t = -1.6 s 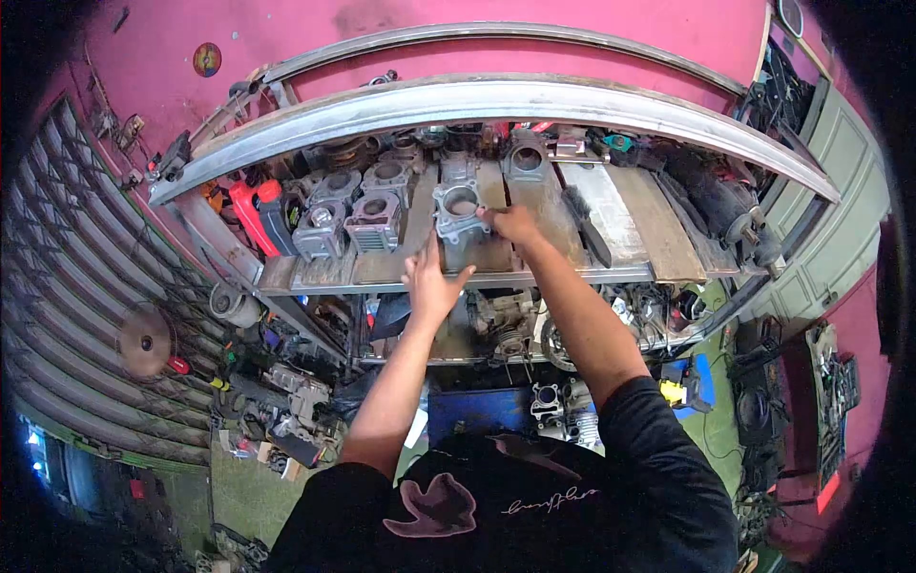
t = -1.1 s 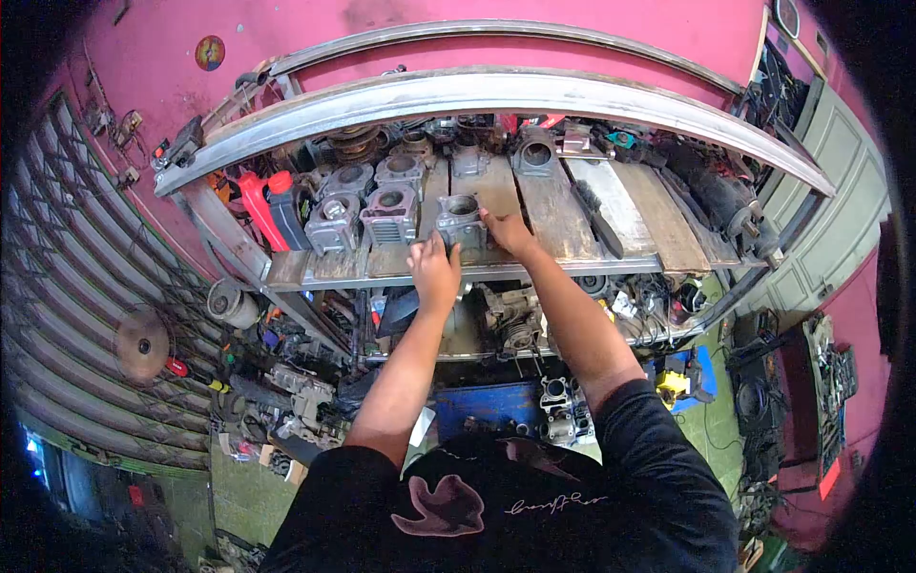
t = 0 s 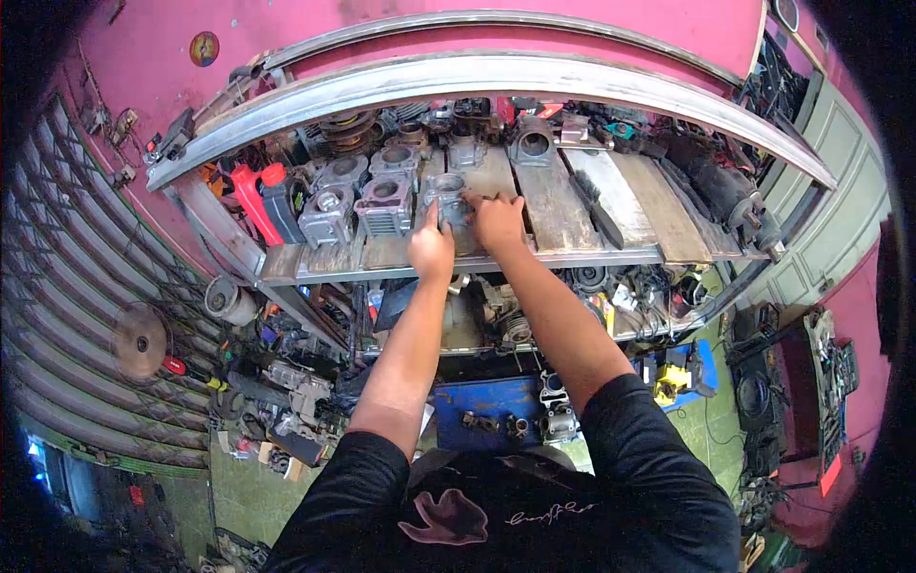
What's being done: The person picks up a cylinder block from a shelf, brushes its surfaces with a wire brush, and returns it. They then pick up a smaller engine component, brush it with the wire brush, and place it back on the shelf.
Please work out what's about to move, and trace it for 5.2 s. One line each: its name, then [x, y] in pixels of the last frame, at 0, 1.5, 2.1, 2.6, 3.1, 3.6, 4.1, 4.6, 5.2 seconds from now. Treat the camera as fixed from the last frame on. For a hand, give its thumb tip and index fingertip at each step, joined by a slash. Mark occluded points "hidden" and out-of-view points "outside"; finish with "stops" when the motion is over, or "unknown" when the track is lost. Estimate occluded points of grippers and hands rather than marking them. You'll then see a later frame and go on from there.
light silver cylinder block: [448, 199] [455, 174] [450, 171] stops
grey cylinder block with protruding sleeve: [552, 387] [552, 387] [552, 387] [552, 387] [552, 387] [552, 387] [560, 381] [548, 379] [516, 387]
left hand: [446, 224]/[434, 198] [443, 204]/[435, 176] [455, 199]/[438, 173] [455, 200]/[434, 176] [497, 343]/[503, 335] [466, 477]/[464, 467] [550, 408]/[551, 384] [538, 404]/[538, 386] [509, 417]/[506, 396]
right hand: [469, 215]/[466, 195] [478, 184]/[470, 177] [463, 188]/[463, 172] [465, 190]/[461, 167] [538, 400]/[539, 385] [552, 482]/[559, 474] [560, 401]/[561, 386] [551, 398]/[550, 392] [517, 414]/[517, 396]

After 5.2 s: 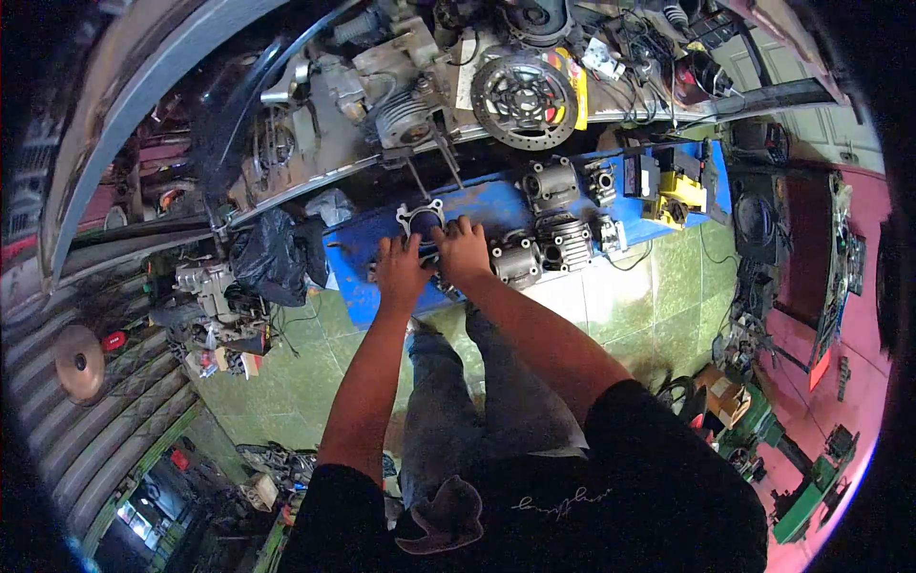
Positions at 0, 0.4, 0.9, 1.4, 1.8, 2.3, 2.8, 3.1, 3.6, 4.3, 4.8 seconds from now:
grey cylinder block with protruding sleeve: [425, 229] [364, 311] hidden hidden hidden hidden hidden hidden hidden hidden hidden
left hand: [431, 271]/[417, 240] [396, 330]/[381, 301] [159, 347]/[42, 299] unknown
right hand: [443, 261]/[438, 232] [415, 318]/[408, 297] [193, 357]/[42, 329] unknown

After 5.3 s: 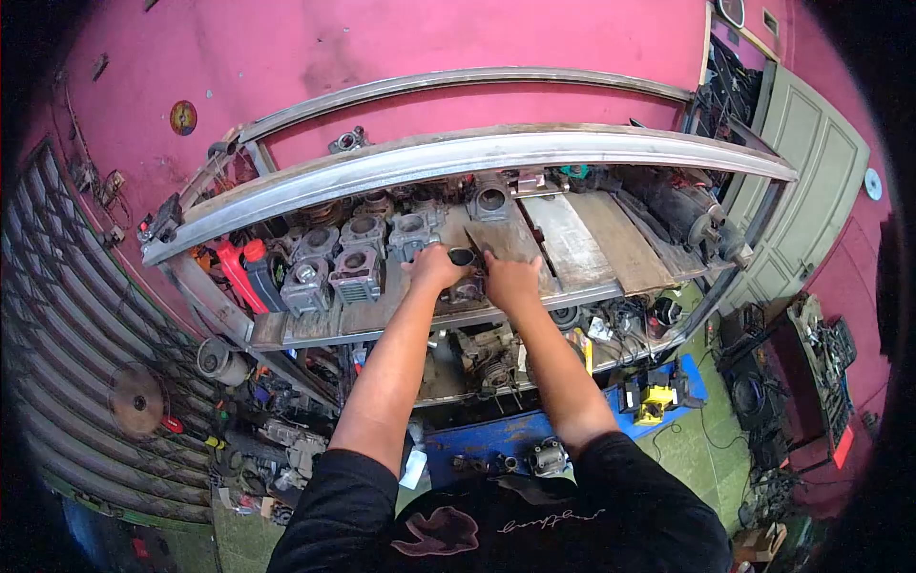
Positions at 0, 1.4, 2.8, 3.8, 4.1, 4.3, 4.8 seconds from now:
wooden-handled wire brush: [481, 254] [533, 316] [504, 277] [549, 297] [527, 290] [504, 269] [491, 251]
left hand: [475, 273]/[454, 256] [487, 279]/[451, 275] [470, 289]/[456, 260] [469, 272]/[436, 254] [476, 287]/[433, 264] [476, 292]/[436, 264] [477, 294]/[437, 272]
right hand: [495, 272]/[487, 253] [537, 351]/[547, 322] [513, 305]/[513, 278] [554, 329]/[559, 306] [533, 323]/[541, 299] [503, 291]/[516, 268] [491, 268]/[501, 253]

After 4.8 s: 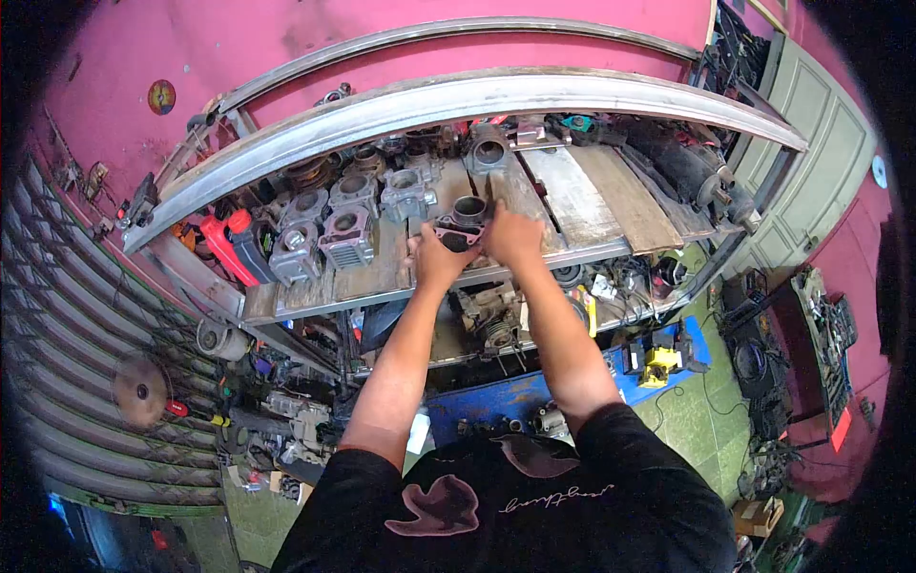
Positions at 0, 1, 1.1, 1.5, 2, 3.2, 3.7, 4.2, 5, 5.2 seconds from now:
grey cylinder block with protruding sleeve: [464, 228] [458, 230] [458, 235] [456, 229] [456, 232] [433, 246] [418, 243] [424, 228] stops
wooden-handled wire brush: [491, 206] [506, 228] [493, 223] [492, 222] [493, 228] [483, 240] [451, 224] [463, 215] [462, 231] [467, 241]
left hand: [478, 252]/[433, 229] [455, 234]/[432, 224] [454, 242]/[425, 220] [449, 250]/[433, 220] [459, 271]/[445, 235] [428, 279]/[416, 236] [423, 267]/[413, 222] [424, 255]/[413, 208] stops
right hand: [491, 224]/[502, 208] [517, 273]/[523, 236] [503, 267]/[505, 231] [495, 262]/[503, 226] [497, 269]/[505, 234] [491, 283]/[496, 247] [459, 274]/[459, 238] [464, 260]/[471, 222] [470, 271]/[476, 233] [475, 284]/[479, 246]

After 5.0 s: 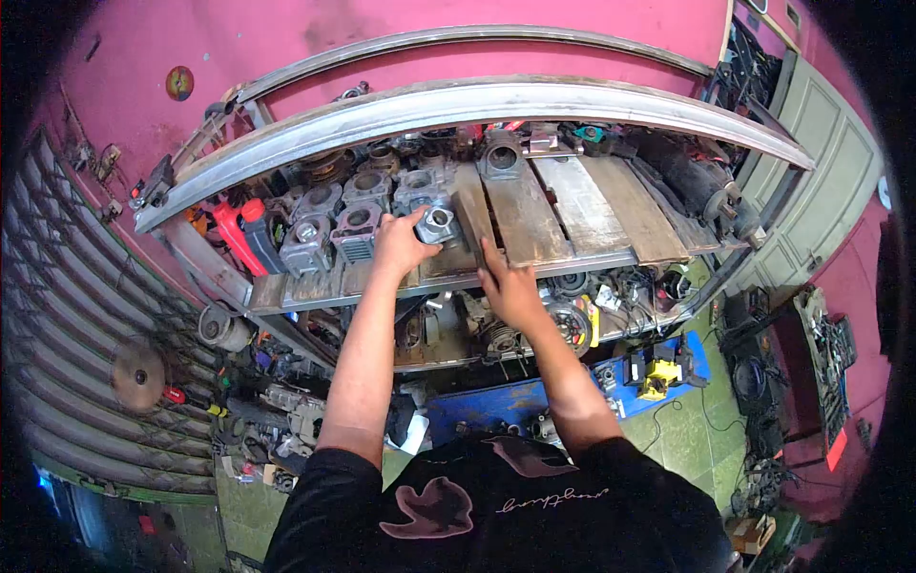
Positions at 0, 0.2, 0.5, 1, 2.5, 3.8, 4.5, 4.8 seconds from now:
grey cylinder block with protruding sleeve: [437, 225] [436, 224] [440, 223] [440, 222] [475, 221] [486, 211] stops
wooden-handled wire brush: [474, 232] [478, 242] [467, 200] [462, 194] [512, 230] [548, 268] [557, 247] [534, 239]
left hand: [437, 250]/[428, 205] [437, 250]/[428, 205] [438, 250]/[429, 206] [438, 249]/[427, 206] [469, 245]/[461, 203] [487, 233]/[467, 192] [487, 232]/[468, 194] [487, 231]/[465, 186]
right hand: [480, 272]/[488, 234] [484, 285]/[490, 247] [469, 239]/[474, 202] [468, 233]/[472, 198] [510, 266]/[523, 233] [544, 302]/[558, 270] [556, 280]/[565, 256] [532, 272]/[538, 250]

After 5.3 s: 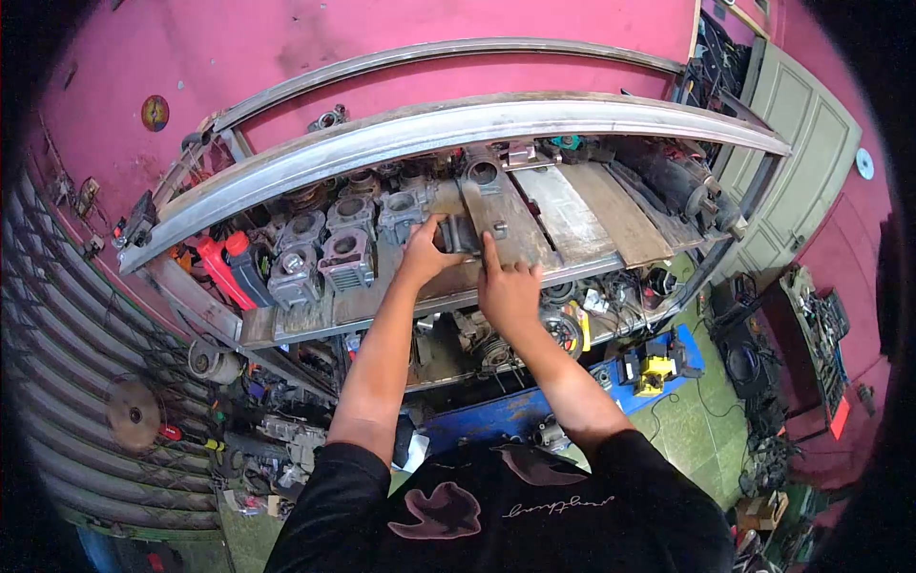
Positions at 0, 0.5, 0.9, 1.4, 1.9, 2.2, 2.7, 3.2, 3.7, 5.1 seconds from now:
grey cylinder block with protruding sleeve: [465, 233] [465, 233] [467, 234] [465, 231] [469, 235] [510, 235] [512, 237] [520, 233] [530, 238] [528, 241]
wooden-handled wire brush: [481, 229] [479, 241] [480, 249] [481, 252] [492, 217] [551, 236] [552, 226] [562, 230] [575, 256] [582, 281]
left hand: [467, 261]/[443, 216] [464, 257]/[449, 215] [464, 260]/[450, 214] [463, 258]/[447, 216] [471, 256]/[457, 215] [494, 269]/[491, 223] [506, 257]/[483, 215] [512, 262]/[491, 224] [515, 264]/[503, 226] [508, 264]/[503, 226]
right hand: [482, 275]/[488, 232] [475, 285]/[486, 245] [482, 283]/[493, 245] [483, 292]/[493, 252] [491, 262]/[503, 222] [546, 260]/[560, 235] [553, 265]/[564, 235] [570, 264]/[570, 232] [574, 292]/[585, 256] [598, 319]/[597, 282]

